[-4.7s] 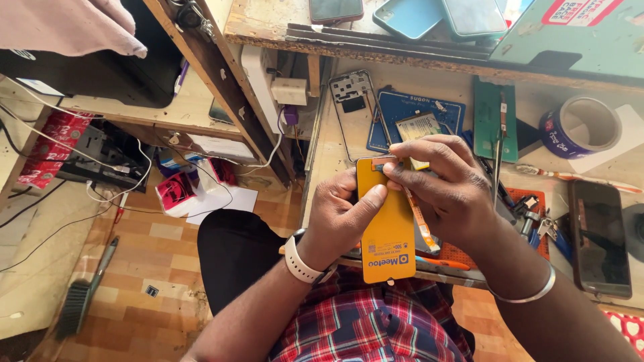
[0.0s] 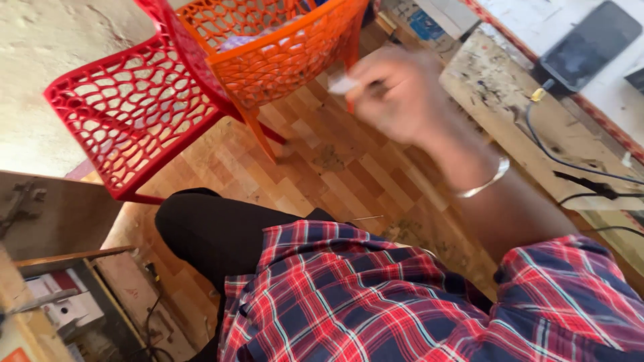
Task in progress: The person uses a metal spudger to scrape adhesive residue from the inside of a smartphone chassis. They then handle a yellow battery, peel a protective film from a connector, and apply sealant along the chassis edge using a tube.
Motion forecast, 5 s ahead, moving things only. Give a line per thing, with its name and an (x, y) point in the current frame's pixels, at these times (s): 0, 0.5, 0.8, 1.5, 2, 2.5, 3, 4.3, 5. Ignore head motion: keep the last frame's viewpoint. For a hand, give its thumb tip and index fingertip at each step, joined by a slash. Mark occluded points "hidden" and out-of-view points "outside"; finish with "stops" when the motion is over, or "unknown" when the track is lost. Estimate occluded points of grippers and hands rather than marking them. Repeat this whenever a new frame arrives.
small white tape strip: (342, 85) (147, 326) outside outside outside outside outside outside outside
left hand: (122, 334)/(59, 352) outside outside outside outside outside outside outside outside
right hand: (367, 100)/(366, 93) (159, 310)/(156, 308) outside outside outside outside outside outside outside

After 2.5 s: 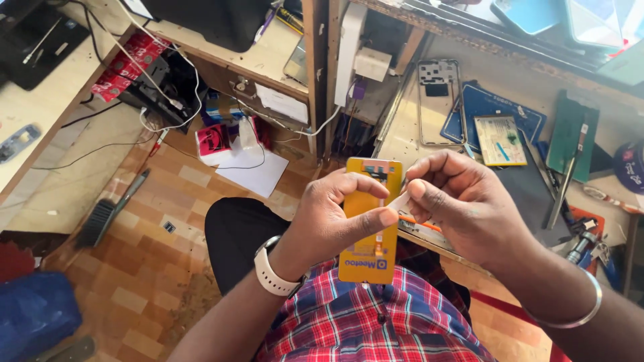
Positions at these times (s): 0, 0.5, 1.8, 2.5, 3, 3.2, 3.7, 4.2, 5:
yellow Meetoo phone panel with flex cable: (369, 221) (358, 235) (430, 286) (438, 302) (437, 297) (436, 296) (436, 301) stops
small white tape strip: (399, 204) (392, 204) (444, 234) (465, 245) (460, 241) (459, 241) (458, 250) (457, 254) (460, 256)
left hand: (390, 220)/(379, 201) (383, 216)/(375, 213) (443, 249)/(447, 229) (459, 237)/(449, 239) (453, 233)/(442, 236) (451, 232)/(440, 235) (446, 242)/(438, 245) (449, 249)/(440, 249) (446, 258)/(450, 244)
right hand: (422, 187)/(415, 178) (404, 212)/(397, 192) (467, 238)/(456, 238) (479, 256)/(471, 255) (481, 250)/(467, 247) (479, 251)/(468, 247) (479, 262)/(470, 256) (475, 263)/(461, 255) (474, 272)/(481, 260)

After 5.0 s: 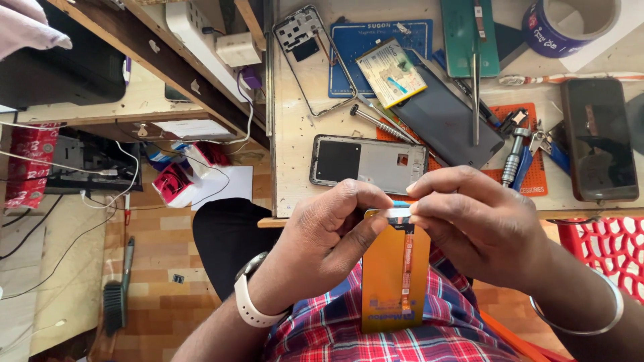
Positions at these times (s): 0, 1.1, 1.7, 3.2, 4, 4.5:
yellow Meetoo phone panel with flex cable: (395, 269) (400, 288) (396, 291) (338, 88) (338, 77) (338, 70)
small white tape strip: (399, 213) (406, 245) (395, 237) hidden hidden hidden
left hand: (384, 224)/(384, 207) (393, 265)/(404, 246) (390, 253)/(397, 242) (325, 93)/(337, 89) (224, 169)/(230, 159) (227, 224)/(232, 218)
right hand: (421, 222)/(420, 209) (440, 245)/(437, 218) (415, 245)/(424, 233) (488, 165)/(501, 159) (391, 166)/(396, 159) (361, 157)/(364, 143)

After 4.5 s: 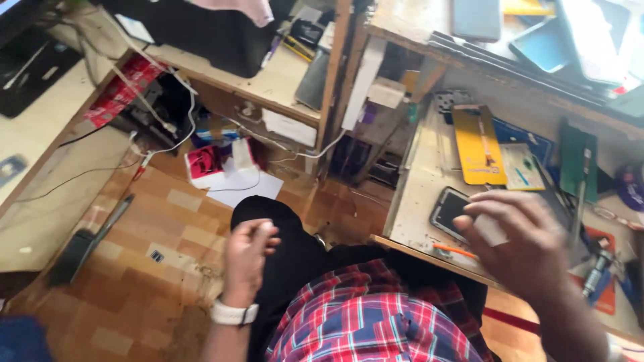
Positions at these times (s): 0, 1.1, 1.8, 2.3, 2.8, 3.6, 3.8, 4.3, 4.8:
black and yellow sealant tube: hidden hidden (246, 68) (414, 261) (423, 295) (448, 270) (457, 265) (455, 267) (470, 267)
small black tube cap: hidden hidden (204, 33) (368, 218) hidden hidden hidden hidden hidden
left hand: (266, 224)/(269, 220) (306, 32)/(286, 35) (261, 43)/(240, 38) (398, 254)/(384, 212) (403, 253)/(386, 254) (424, 205)/(389, 224) (435, 200)/(409, 215) (432, 208)/(410, 212) (445, 225)/(432, 222)

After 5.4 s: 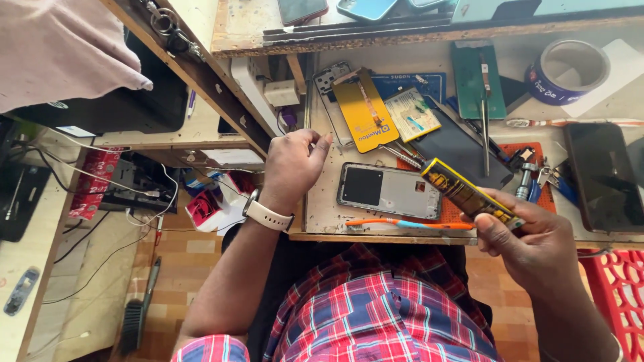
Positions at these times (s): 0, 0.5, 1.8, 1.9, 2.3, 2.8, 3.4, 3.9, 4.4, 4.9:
grey smartphone chassis with black patch: (389, 191) (389, 191) (377, 213) (376, 214) (374, 215) stops
black and yellow sealant tube: (469, 195) (478, 186) (405, 199) (406, 202) (405, 204) (403, 205) (404, 211) (406, 214) (406, 214) (402, 208)
left hand: (332, 134)/(320, 140) (345, 216)/(350, 155) (349, 252)/(296, 171) (348, 253)/(296, 171) (346, 254)/(299, 172) (347, 256)/(301, 173) (345, 258)/(300, 173) stops
right hand: (482, 220)/(478, 193) (500, 210)/(488, 183) (423, 207)/(424, 187) (422, 211)/(423, 193) (422, 213)/(424, 194) (421, 215)/(422, 195) (423, 218)/(424, 199) (424, 219)/(424, 201) (424, 220)/(425, 201) (421, 218)/(422, 197)

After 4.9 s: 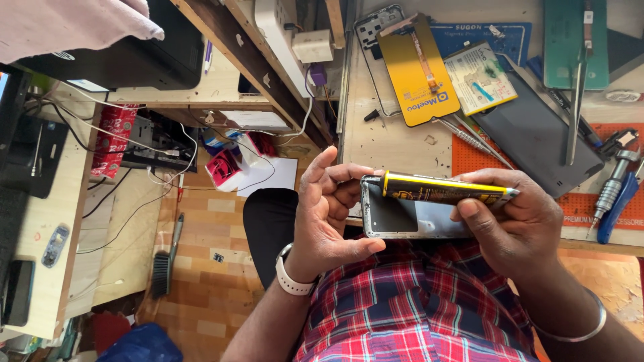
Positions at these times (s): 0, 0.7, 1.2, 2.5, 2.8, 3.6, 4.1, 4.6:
black and yellow sealant tube: (447, 190) (448, 193) (450, 188) (454, 187) (454, 187) (459, 187) (465, 189) (471, 190)
right hand: (468, 203)/(471, 179) (469, 206)/(473, 181) (470, 204)/(474, 179) (472, 201)/(478, 177) (473, 201)/(478, 177) (476, 204)/(483, 180) (481, 204)/(489, 182) (487, 205)/(495, 182)

